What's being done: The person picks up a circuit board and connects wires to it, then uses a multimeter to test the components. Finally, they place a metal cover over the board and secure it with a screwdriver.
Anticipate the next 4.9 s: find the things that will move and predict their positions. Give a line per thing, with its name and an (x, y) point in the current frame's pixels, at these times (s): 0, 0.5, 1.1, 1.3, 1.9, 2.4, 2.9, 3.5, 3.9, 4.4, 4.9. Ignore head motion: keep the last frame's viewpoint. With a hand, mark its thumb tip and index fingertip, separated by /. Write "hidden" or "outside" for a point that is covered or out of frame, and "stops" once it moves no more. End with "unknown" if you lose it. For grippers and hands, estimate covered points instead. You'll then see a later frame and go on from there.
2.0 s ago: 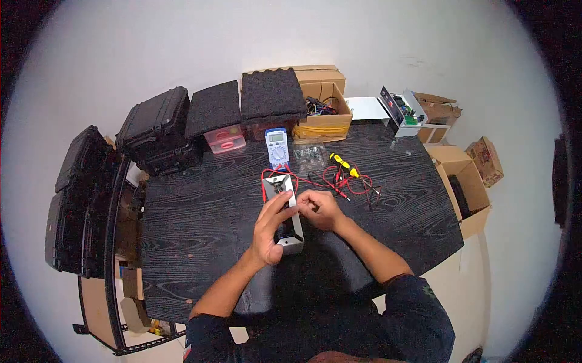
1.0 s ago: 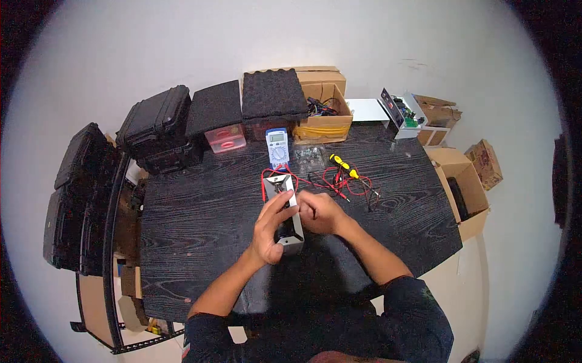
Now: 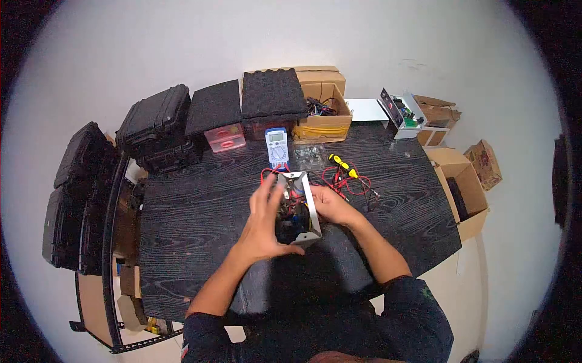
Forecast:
metal chassis with green circuit board: (295, 211) (292, 222) (292, 230) stops
yellow and black screwdriver: (349, 169) (349, 169) (343, 146) (359, 128) (304, 201) (295, 206) (304, 205) (309, 220) (310, 221) (312, 216) (376, 181)
left hand: (301, 252)/(284, 187) (292, 254)/(284, 185) (297, 258)/(291, 201) stops
right hand: (301, 198)/(300, 204) (327, 191)/(327, 190) (345, 144)/(347, 137) (365, 124)/(369, 110) (313, 207)/(314, 180) (299, 217)/(296, 193) (300, 213)/(294, 189) (312, 232)/(311, 197) (309, 235)/(309, 202) (306, 227)/(317, 192) (373, 183)/(380, 166)

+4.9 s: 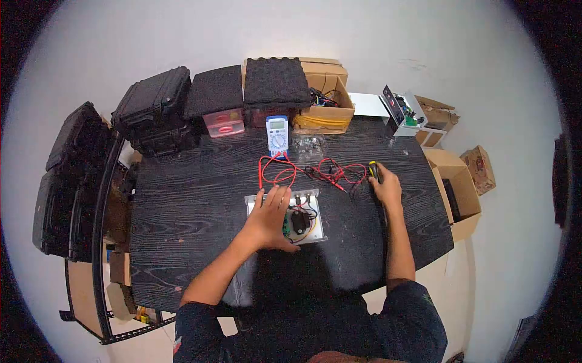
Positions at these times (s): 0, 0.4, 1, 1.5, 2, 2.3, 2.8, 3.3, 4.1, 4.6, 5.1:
metal chassis with green circuit board: (287, 220) (288, 219) (285, 226) (280, 230) (285, 246) (284, 224) (286, 218) stops
red multimeter probe: (260, 180) (260, 180) (260, 180) (260, 180) (260, 180) (260, 180) (263, 176) (265, 179) (257, 177) (261, 179) (278, 198)
red multimeter probe: (338, 186) (338, 186) (338, 186) (338, 186) (338, 186) (338, 186) (338, 186) (338, 186) (338, 186) (326, 177) (320, 188)
black cable with red alligator clips: (334, 174) (334, 174) (334, 174) (334, 174) (334, 174) (334, 174) (334, 174) (330, 172) (353, 139) stops
left hand: (294, 247)/(287, 190) (290, 251)/(287, 192) (258, 240)/(265, 178) (254, 243)/(246, 222) (273, 222)/(283, 210) (272, 202)/(270, 199) (262, 176)/(256, 180) (266, 174)/(256, 175) (259, 174)/(254, 181) (265, 185)/(268, 182) (282, 204)/(281, 199)
right hand: (372, 178)/(380, 161) (344, 176)/(346, 162) (310, 235)/(306, 206) (310, 253)/(297, 229) (315, 263)/(293, 219) (306, 250)/(292, 202) (340, 182)/(343, 181) (328, 181)/(332, 162) (336, 161)/(342, 162) (321, 175)/(322, 174) (313, 194)/(314, 192)

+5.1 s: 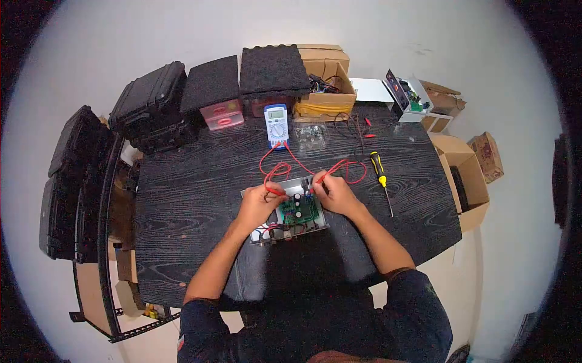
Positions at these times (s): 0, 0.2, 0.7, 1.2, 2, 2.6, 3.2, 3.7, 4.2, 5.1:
red multimeter probe: (276, 191) (276, 191) (277, 192) (277, 192) (276, 193) (273, 193) (268, 199) (267, 198) (269, 203) (274, 203)
red multimeter probe: (320, 180) (320, 180) (321, 179) (320, 180) (318, 182) (319, 183) (294, 194) stops
left hand: (283, 197)/(282, 192) (285, 198)/(283, 193) (286, 199)/(282, 194) (286, 199)/(281, 194) (286, 199)/(282, 194) (285, 200)/(279, 194) (275, 208)/(273, 203) (275, 207)/(273, 203) (278, 210)/(277, 205) (284, 211)/(282, 205)
right hand: (314, 185)/(316, 183) (313, 186)/(315, 184) (312, 186)/(315, 184) (313, 187)/(316, 185) (311, 189)/(317, 188) (314, 186)/(314, 187) (291, 201)/(289, 199) (291, 197)/(291, 196) stops

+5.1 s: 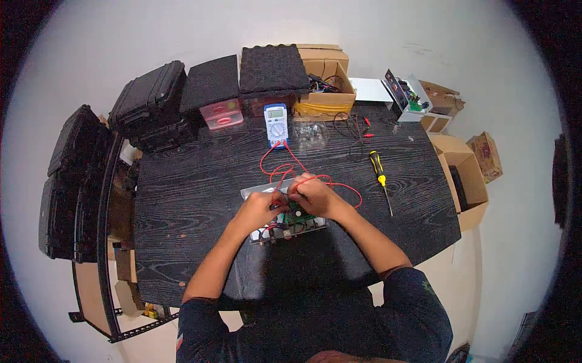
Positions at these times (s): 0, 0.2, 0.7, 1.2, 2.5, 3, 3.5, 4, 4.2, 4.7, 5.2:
metal chassis with green circuit board: (286, 213) (286, 213) (286, 213) (286, 210) (291, 209) (291, 233) stops
white metal cover: (371, 91) (371, 91) (371, 91) (371, 91) (381, 78) (306, 156) (293, 177) (288, 190) (287, 194) (287, 203) (287, 204)
red multimeter probe: (274, 201) (271, 191) (259, 166) stops
red multimeter probe: (296, 188) (308, 175) (322, 168) stops
left hand: (284, 210)/(282, 204) (281, 199)/(277, 185) (261, 162)/(250, 150) (259, 184)/(259, 183) (262, 187)/(262, 178) (274, 178)/(260, 156) (242, 184)/(242, 174) (255, 202)/(248, 192) (255, 206)/(250, 194) (259, 220)/(253, 188) (252, 245)/(244, 185)
right hand: (293, 198)/(294, 196) (304, 177)/(306, 180) (316, 164)/(325, 171) (365, 140)/(369, 143) (394, 89)/(391, 77) (317, 176)/(303, 161) (328, 186)/(328, 153) (325, 195)/(322, 174) (324, 200)/(319, 180) (316, 204)/(319, 183) (320, 216)/(315, 181)

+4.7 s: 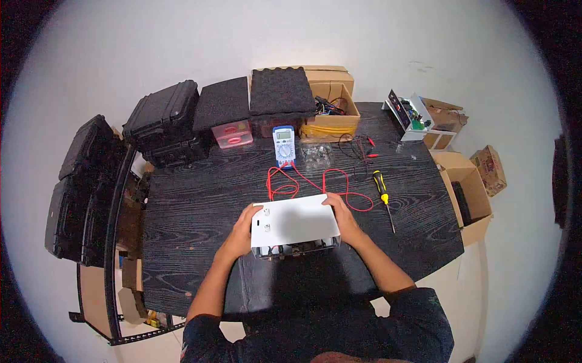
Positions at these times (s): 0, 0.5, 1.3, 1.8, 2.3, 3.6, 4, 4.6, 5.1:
metal chassis with green circuit board: (296, 249) (296, 249) hidden hidden (288, 216) hidden hidden hidden hidden
white metal cover: (294, 221) (293, 221) (296, 227) (306, 218) (302, 198) stops
small black screw: hidden hidden hidden hidden hidden (311, 219) (304, 226) stops
left hand: (266, 235)/(262, 206) (259, 259)/(253, 203) (269, 264)/(264, 203) (301, 252)/(300, 188) (303, 242)/(278, 183) (300, 236)/(322, 199) stops
right hand: (321, 222)/(324, 201) (325, 233)/(320, 200) (338, 253)/(321, 199) (340, 246)/(330, 181) (310, 150)/(309, 145) (322, 220)/(316, 218) (315, 231)/(310, 226) (309, 237)/(307, 226) (311, 236)/(306, 225)

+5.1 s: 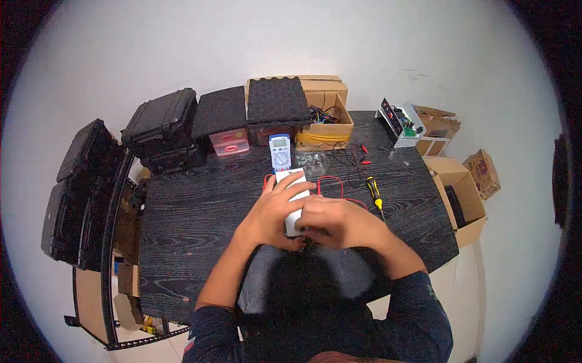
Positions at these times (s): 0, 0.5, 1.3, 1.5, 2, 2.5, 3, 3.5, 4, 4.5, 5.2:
yellow and black screwdriver: (376, 199) (376, 199) (376, 199) (376, 199) (376, 199) (376, 199) hidden hidden hidden (375, 194) (294, 108)
right hand: (308, 237)/(304, 226) (300, 236)/(307, 225) (304, 156)/(304, 153) (305, 156)/(305, 155) (305, 162)/(304, 158) (306, 161)/(304, 159) (295, 161)/(291, 160) (295, 171)/(288, 168) (294, 165)/(302, 160) (374, 201)/(383, 197) (299, 114)/(289, 87)

